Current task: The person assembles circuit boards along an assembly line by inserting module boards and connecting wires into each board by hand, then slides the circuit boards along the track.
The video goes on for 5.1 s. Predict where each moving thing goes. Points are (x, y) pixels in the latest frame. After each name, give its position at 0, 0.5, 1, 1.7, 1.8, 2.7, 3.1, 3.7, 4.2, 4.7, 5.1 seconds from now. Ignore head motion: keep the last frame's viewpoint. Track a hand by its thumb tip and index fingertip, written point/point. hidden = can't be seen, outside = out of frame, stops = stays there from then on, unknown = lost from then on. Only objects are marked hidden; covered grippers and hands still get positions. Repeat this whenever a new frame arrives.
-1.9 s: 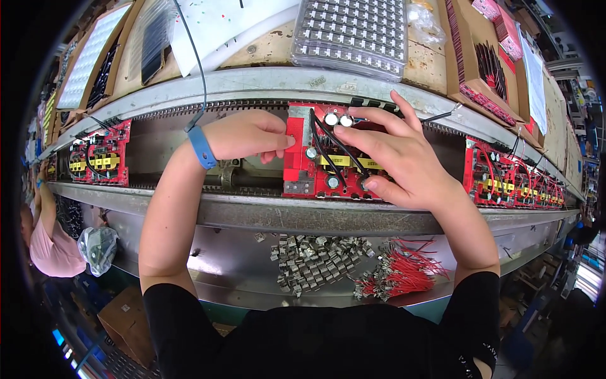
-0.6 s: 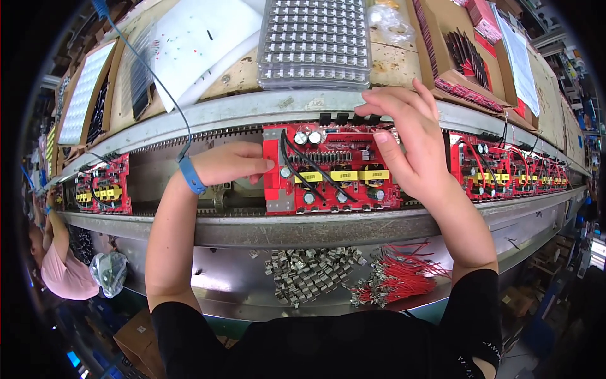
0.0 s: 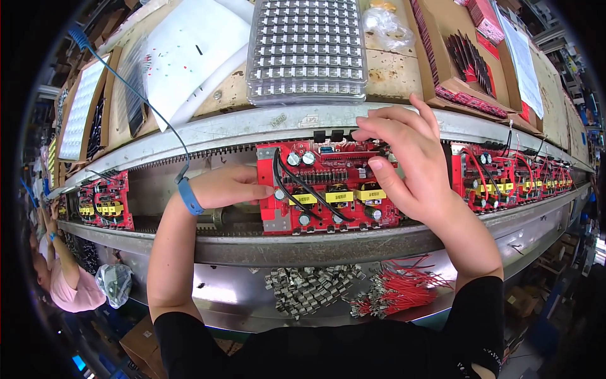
red circuit board with yellow transformers: (327, 188) (327, 187) (327, 186) (327, 185) (328, 184) (328, 180) (328, 178) (331, 174) (333, 173) (332, 174) (328, 169)
left hand: (272, 192)/(274, 193) (269, 192)/(273, 190) (264, 192)/(267, 188) (263, 188)/(266, 185) (265, 187)/(266, 186) (269, 180)/(265, 183) (266, 179)/(264, 176) (277, 177)/(263, 183) (282, 181)/(268, 183) (280, 177)/(265, 180) (271, 172)/(264, 176)
right hand: (374, 155)/(362, 120) (374, 157)/(361, 123) (374, 149)/(363, 119) (378, 142)/(366, 116) (379, 140)/(367, 115) (374, 127)/(362, 111) (370, 126)/(361, 111) (381, 123)/(368, 109) (382, 123)/(369, 109) (378, 121)/(367, 111) (376, 143)/(364, 136)

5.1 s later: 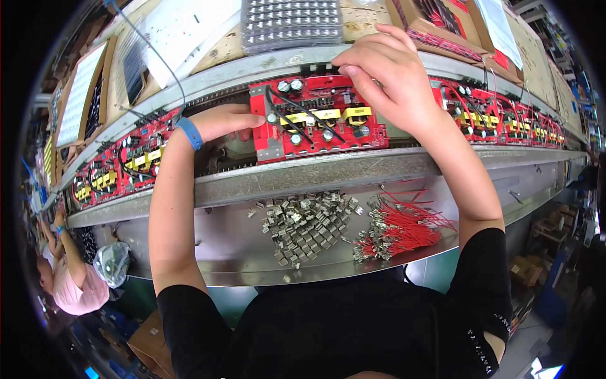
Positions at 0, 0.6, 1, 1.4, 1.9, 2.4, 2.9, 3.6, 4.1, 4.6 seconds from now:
left hand: (263, 120)/(257, 129) (259, 122)/(257, 126) (261, 120)/(256, 127) (239, 108)/(233, 119) (127, 63)/(147, 58) (82, 86)/(79, 102) (50, 198)/(61, 211) (200, 73)/(213, 65) (237, 168)/(243, 149) (244, 175)/(250, 153)
right hand: (354, 66)/(343, 61) (309, 212)/(288, 181) (307, 210)/(287, 177) (306, 212)/(286, 184) (207, 230)/(203, 227) (209, 215)/(202, 207) (208, 228)/(184, 206) (346, 172)/(328, 146) (376, 158)/(360, 130) (374, 159)/(355, 128)

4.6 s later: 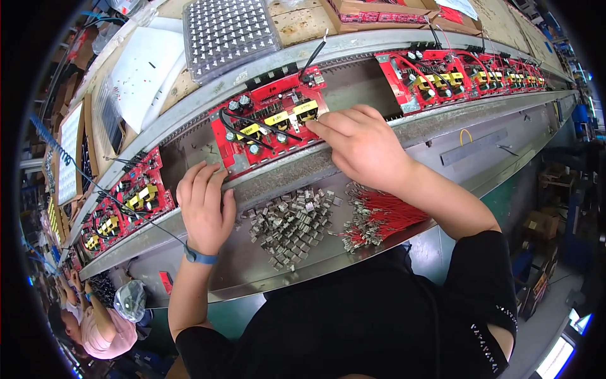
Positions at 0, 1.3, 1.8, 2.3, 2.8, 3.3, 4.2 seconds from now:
red wires with metal terminals: hidden (389, 190) (339, 57) (331, 53) (330, 54) (333, 59) (312, 74)
left hand: (224, 192)/(224, 171) (226, 194)/(225, 176) (227, 199)/(227, 180) (228, 207)/(228, 185) stops
right hand: (339, 147)/(310, 123) (401, 185)/(401, 180) (344, 52)/(344, 49) (332, 64)/(332, 60) (326, 75)/(332, 70) (323, 86)/(328, 78) (321, 107)/(327, 96)

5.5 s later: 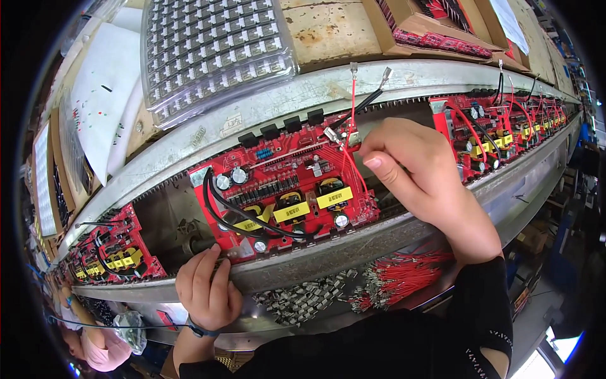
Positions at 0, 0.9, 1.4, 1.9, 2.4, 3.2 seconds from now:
red circuit board with yellow transformers: (287, 189) (283, 193) (284, 192) (287, 188) (273, 197) (376, 143)
left hand: (224, 281)/(223, 260) (230, 279)/(229, 259) (234, 280)/(233, 260) (235, 278)/(235, 258) (236, 267)/(225, 245) (221, 257)/(214, 241)
right hand: (365, 159)/(373, 154) (370, 152)/(375, 148) (376, 146)/(380, 145) (377, 134)/(383, 134) (323, 215)/(319, 201) (274, 194)/(278, 171)

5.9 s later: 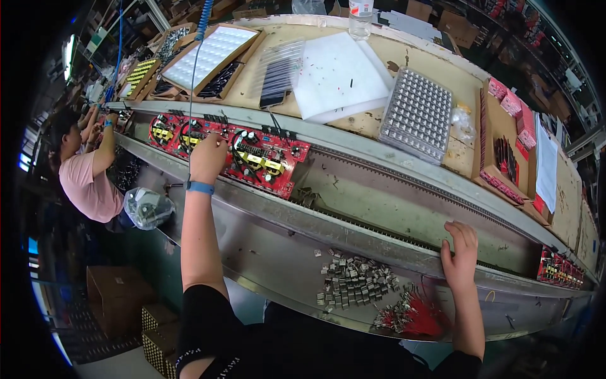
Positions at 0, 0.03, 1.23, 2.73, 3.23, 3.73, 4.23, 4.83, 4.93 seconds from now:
red circuit board with yellow transformers: (265, 161) (266, 161) (397, 207) (402, 209) stops
small metal USB connector: hidden hidden hidden (398, 282) (442, 205) stops
left hand: (221, 140)/(218, 141) (222, 141)/(219, 142) (333, 229)/(348, 196) (331, 223)/(345, 213) (330, 228)/(344, 216) (330, 229)/(345, 217) unknown
right hand: (448, 244)/(449, 228) (448, 244)/(449, 229) (441, 243)/(442, 233) (402, 290)/(404, 278) (443, 211)/(446, 202) (440, 216)/(441, 210) (510, 168)/(510, 162) (515, 176)/(523, 177) (515, 178)/(524, 178)

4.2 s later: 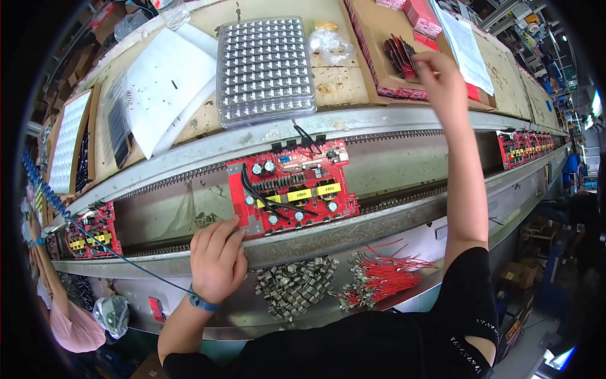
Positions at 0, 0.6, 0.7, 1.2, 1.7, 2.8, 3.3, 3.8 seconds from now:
small red module board: hidden (432, 67) (433, 69) (419, 52) (302, 155) (299, 157) stops
right hand: (414, 66)/(413, 60) (427, 72)/(438, 69) (428, 74)/(440, 68) (425, 62)/(430, 54) (324, 150)/(319, 141) (319, 150)/(318, 145) (318, 152)/(317, 146) (320, 156)/(319, 152)

